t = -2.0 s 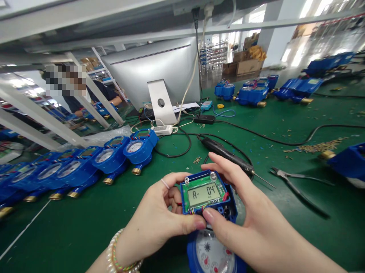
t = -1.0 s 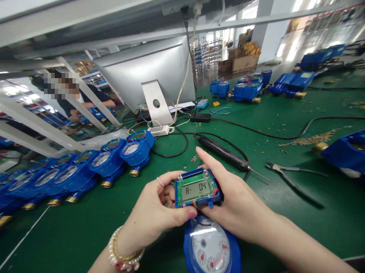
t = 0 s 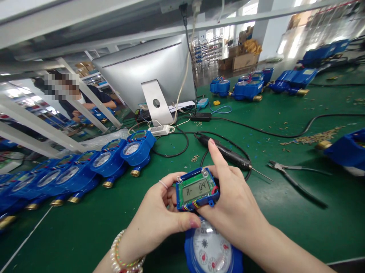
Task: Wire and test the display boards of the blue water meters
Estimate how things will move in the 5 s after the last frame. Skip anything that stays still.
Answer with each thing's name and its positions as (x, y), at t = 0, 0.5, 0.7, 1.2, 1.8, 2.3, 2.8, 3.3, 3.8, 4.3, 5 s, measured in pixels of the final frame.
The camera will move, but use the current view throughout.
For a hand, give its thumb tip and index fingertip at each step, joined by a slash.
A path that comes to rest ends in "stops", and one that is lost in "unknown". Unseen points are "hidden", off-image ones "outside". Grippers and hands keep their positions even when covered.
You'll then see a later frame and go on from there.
LCD display board in blue tray: (196, 190) (191, 184) (191, 183) (189, 183) (186, 183) (187, 185) (185, 192) (184, 190) (184, 189) (184, 183) (185, 182)
left hand: (203, 219)/(191, 177) (197, 198)/(188, 174) (196, 196)/(187, 173) (192, 196)/(184, 174) (188, 196)/(183, 173) (186, 201)/(184, 173) (186, 216)/(178, 171) (186, 215)/(179, 170) (185, 210)/(178, 169) (183, 204)/(178, 167) (188, 199)/(180, 167)
right hand: (206, 198)/(213, 142) (217, 214)/(213, 201) (209, 212)/(208, 215) (188, 216)/(200, 215) (192, 207)/(197, 206) (206, 195)/(205, 202) (198, 210)/(202, 217) (192, 208)/(189, 210) (198, 205)/(204, 208) (220, 202)/(221, 205) (206, 198)/(205, 208)

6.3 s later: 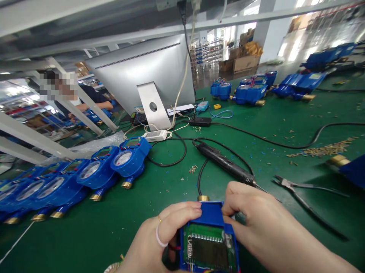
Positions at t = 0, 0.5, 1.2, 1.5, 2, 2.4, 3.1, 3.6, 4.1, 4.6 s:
LCD display board in blue tray: (209, 249) (208, 237) (201, 231) (199, 231) (197, 228) (198, 227) (206, 229) (207, 226) stops
blue water meter body: (210, 250) (210, 257) (206, 264) (205, 264) (203, 261) (204, 259) outside (202, 266) (202, 263) (204, 252)
left hand: outside/(203, 211) (202, 267)/(202, 208) (202, 255)/(195, 205) (201, 249)/(191, 203) (196, 246)/(186, 201) (197, 246)/(186, 202) (208, 250)/(199, 215) (175, 255)/(187, 212) (168, 230)/(171, 241) (168, 244)/(173, 253)
right hand: (233, 215)/(227, 225) (228, 213)/(226, 207) (243, 256)/(233, 244) (237, 249)/(228, 244) (236, 242)/(229, 245) (235, 238)/(223, 244) outside/(187, 200) (205, 241)/(188, 197) (208, 233)/(190, 199) (215, 232)/(192, 201)

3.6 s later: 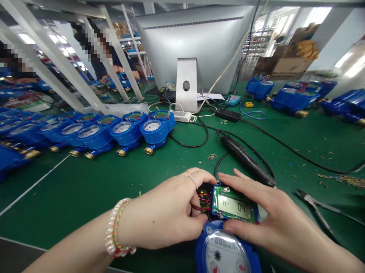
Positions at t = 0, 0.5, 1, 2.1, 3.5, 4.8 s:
blue water meter body: (226, 235) (222, 233) (224, 225) (231, 239) (237, 227) (246, 234)
left hand: (204, 218)/(220, 188) (202, 196)/(207, 205) (201, 207)/(203, 215) (226, 221)/(227, 187) (220, 218)/(220, 186) (220, 207)/(263, 228)
right hand: (226, 218)/(220, 177) (231, 213)/(222, 179) (236, 214)/(223, 182) (273, 209)/(252, 179) (255, 212)/(254, 191) (266, 221)/(252, 194)

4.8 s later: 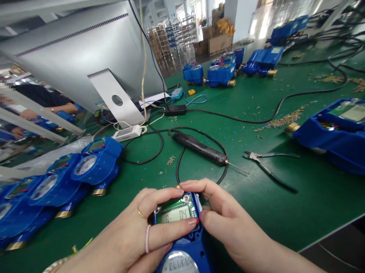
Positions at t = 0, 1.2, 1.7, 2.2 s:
LCD display board in blue tray: (176, 215) (162, 219) (172, 212) (172, 211)
blue water meter body: (180, 246) (155, 226) (170, 215) (169, 215)
black electric screwdriver: (199, 148) (199, 148) (199, 148) (211, 95)
left hand: (160, 226)/(197, 226) (161, 258)/(155, 181) (172, 246)/(176, 193) (170, 243)/(176, 193)

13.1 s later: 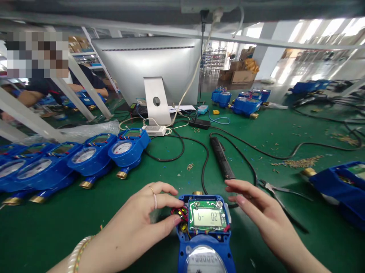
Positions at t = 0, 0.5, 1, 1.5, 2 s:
left hand: (178, 216)/(185, 210) (166, 216)/(184, 208) (177, 216)/(182, 218) (188, 210)/(183, 211) (181, 212)/(181, 216)
right hand: (236, 195)/(229, 185) (228, 222)/(219, 194) stops

